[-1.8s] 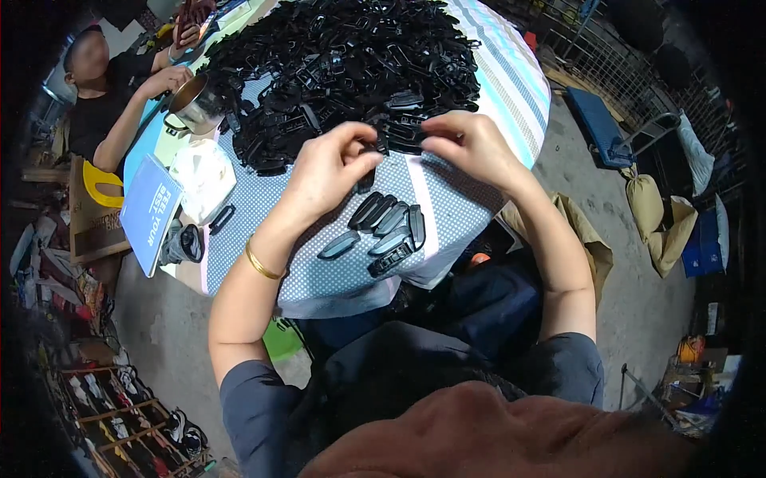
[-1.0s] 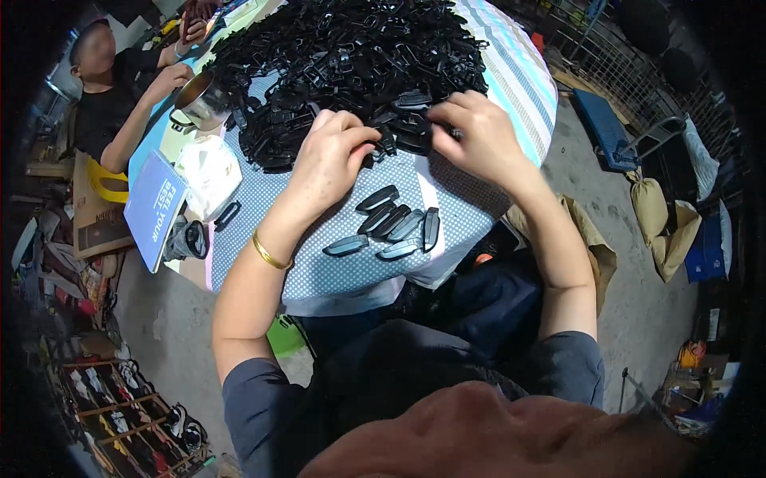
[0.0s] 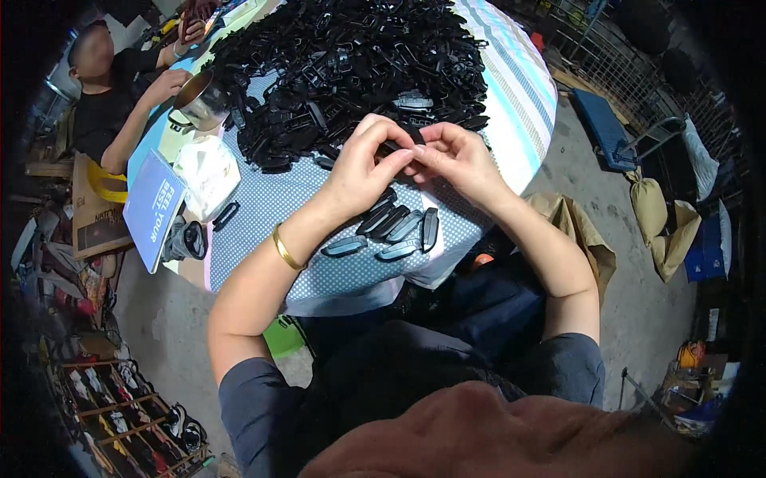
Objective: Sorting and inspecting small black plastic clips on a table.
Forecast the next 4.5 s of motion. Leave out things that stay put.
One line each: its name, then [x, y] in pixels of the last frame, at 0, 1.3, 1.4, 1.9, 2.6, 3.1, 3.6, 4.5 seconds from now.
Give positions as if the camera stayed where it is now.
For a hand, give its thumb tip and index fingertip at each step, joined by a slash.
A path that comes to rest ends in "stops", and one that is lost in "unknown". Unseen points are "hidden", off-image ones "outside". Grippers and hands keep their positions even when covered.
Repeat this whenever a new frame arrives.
black plastic clip: [405, 151] [404, 148] [404, 152] [393, 163] [398, 203] stops
left hand: [407, 161]/[402, 145] [385, 144]/[396, 124] [387, 151]/[399, 131] [401, 175]/[402, 153] [399, 183]/[409, 153] [392, 150]/[396, 139] [392, 152]/[394, 127] [391, 155]/[388, 132]
right hand: [413, 152]/[411, 141] [395, 173]/[397, 155] [395, 177]/[398, 162] [460, 138]/[454, 121] [416, 168]/[418, 158] [467, 124]/[459, 108] [435, 149]/[411, 129] [408, 160]/[401, 133]

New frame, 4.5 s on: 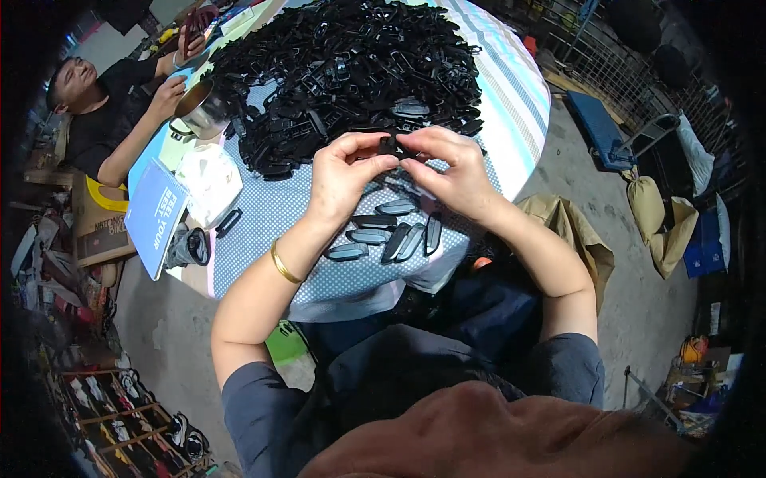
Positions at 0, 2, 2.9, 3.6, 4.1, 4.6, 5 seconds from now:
black plastic clip: [391, 146] [396, 205] stops
black plastic clip: hidden [387, 158] [396, 146] [401, 150] hidden hidden hidden
black plastic clip: hidden hidden hidden hidden hidden [386, 151] [390, 170]
left hand: [391, 161]/[387, 139] [397, 160]/[387, 144] [391, 158]/[388, 134] [393, 169]/[393, 139] [404, 182]/[406, 152] [393, 165]/[388, 144] [389, 176]/[388, 151]
right hand: [407, 165]/[400, 139] [457, 137]/[453, 131] [410, 156]/[399, 139] [412, 163]/[416, 145] [427, 159]/[423, 128] [416, 119]/[411, 99] [429, 133]/[422, 112]

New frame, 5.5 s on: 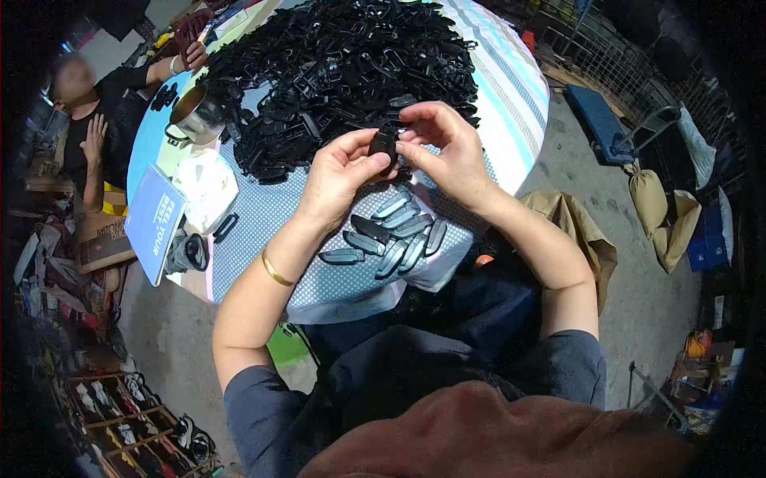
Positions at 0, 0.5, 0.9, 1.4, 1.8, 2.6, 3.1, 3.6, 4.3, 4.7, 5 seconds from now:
black plastic clip: [383, 146] [364, 133] [376, 146] [378, 143] [389, 155] [396, 174] [400, 187] [399, 193] [391, 205] stops
black plastic clip: hidden hidden hidden hidden hidden hidden hidden hidden [429, 172] [403, 136] [403, 132]
left hand: [387, 160]/[387, 137] [366, 138]/[370, 122] [366, 142]/[378, 133] [375, 151]/[380, 129] [375, 157]/[386, 138] [389, 164]/[388, 135] [396, 179]/[400, 140] [399, 198]/[405, 149] [379, 180]/[385, 167] [367, 160]/[371, 142] [380, 165]/[394, 130]
right hand: [399, 149]/[395, 123] [393, 149]/[394, 120] [392, 164]/[387, 133] [390, 164]/[389, 136] [385, 178]/[390, 154] [391, 187]/[383, 156] [392, 202]/[384, 174] [460, 97]/[466, 82] [445, 183]/[446, 171] [397, 147]/[403, 130] [397, 147]/[408, 147]

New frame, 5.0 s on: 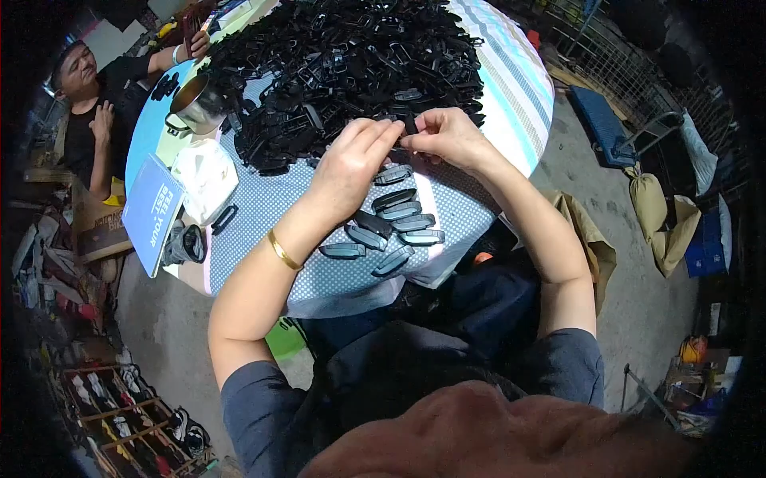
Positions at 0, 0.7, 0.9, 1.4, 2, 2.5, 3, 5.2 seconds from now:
black plastic clip: [408, 127] [389, 132] [385, 134] [386, 141] [392, 184] [417, 217] stops
black plastic clip: hidden hidden hidden hidden hidden [388, 149] [385, 128] [409, 201]
left hand: [385, 159]/[400, 124] [383, 145]/[377, 125] [380, 146]/[376, 123] [371, 138]/[382, 123] [378, 153]/[367, 135] [379, 162]/[386, 146] [380, 144]/[379, 119] [415, 191]/[416, 188]
right hand: [401, 141]/[412, 142] [398, 147]/[395, 125] [397, 151]/[396, 130] [382, 162]/[386, 138] [406, 191]/[393, 178] [437, 96]/[437, 84] [415, 118]/[403, 110] [440, 154]/[437, 136]

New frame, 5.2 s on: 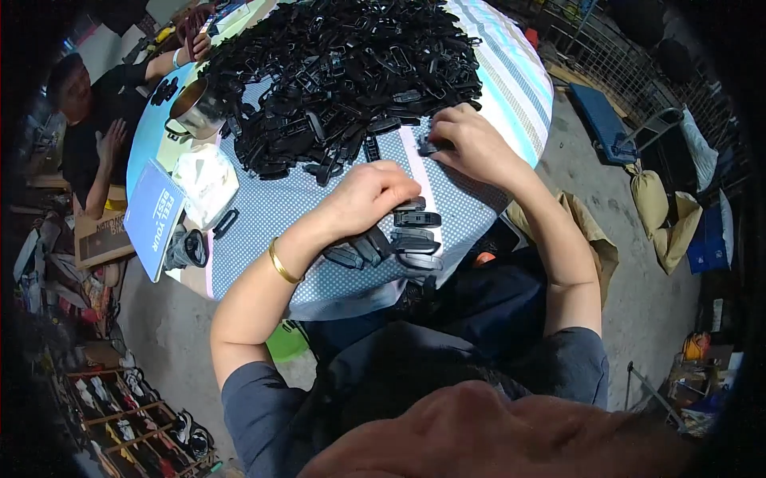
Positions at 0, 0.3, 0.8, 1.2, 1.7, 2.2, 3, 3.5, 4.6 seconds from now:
black plastic clip: [431, 147] [398, 146] [391, 140] [392, 150] [399, 151] [437, 196] stops
black plastic clip: hidden hidden hidden hidden hidden [393, 156] [384, 132] [387, 139] hidden
left hand: [414, 193]/[414, 190] [391, 152]/[397, 148] [380, 149]/[385, 126] [381, 148]/[381, 125] [375, 148]/[386, 127] [378, 159]/[386, 144] [381, 149]/[382, 130] [379, 148]/[381, 127] [401, 194]/[401, 180]
right hand: [438, 154]/[435, 136] [399, 158]/[400, 130] [401, 152]/[398, 132] [386, 161]/[398, 140] [401, 173]/[400, 151] [432, 116]/[425, 103] [398, 128]/[392, 121] [395, 138]/[393, 136] [444, 132]/[446, 114]

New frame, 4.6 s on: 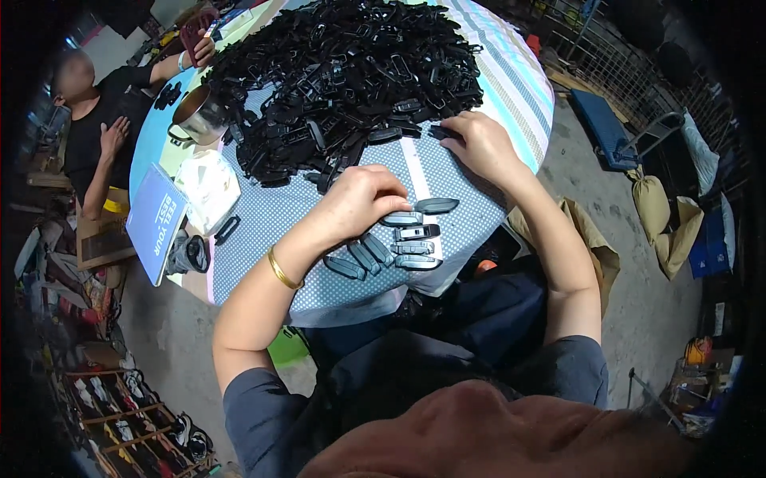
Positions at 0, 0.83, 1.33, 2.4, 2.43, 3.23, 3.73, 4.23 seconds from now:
black plastic clip: hidden [371, 161] [382, 155] [389, 146] [388, 147] [391, 159] [387, 202] [387, 202]
left hand: [402, 203]/[402, 189] [380, 165]/[377, 147] [380, 154]/[385, 139] [378, 157]/[377, 132] [378, 157]/[378, 132] [372, 153]/[386, 137] [396, 174]/[397, 160] [392, 157]/[397, 135]
right hand: [445, 140]/[447, 122] [436, 106]/[432, 91] [418, 141]/[415, 98] [395, 163]/[397, 144] [394, 164]/[397, 145] [388, 185]/[391, 163] [436, 152]/[435, 139] [426, 158]/[418, 136]

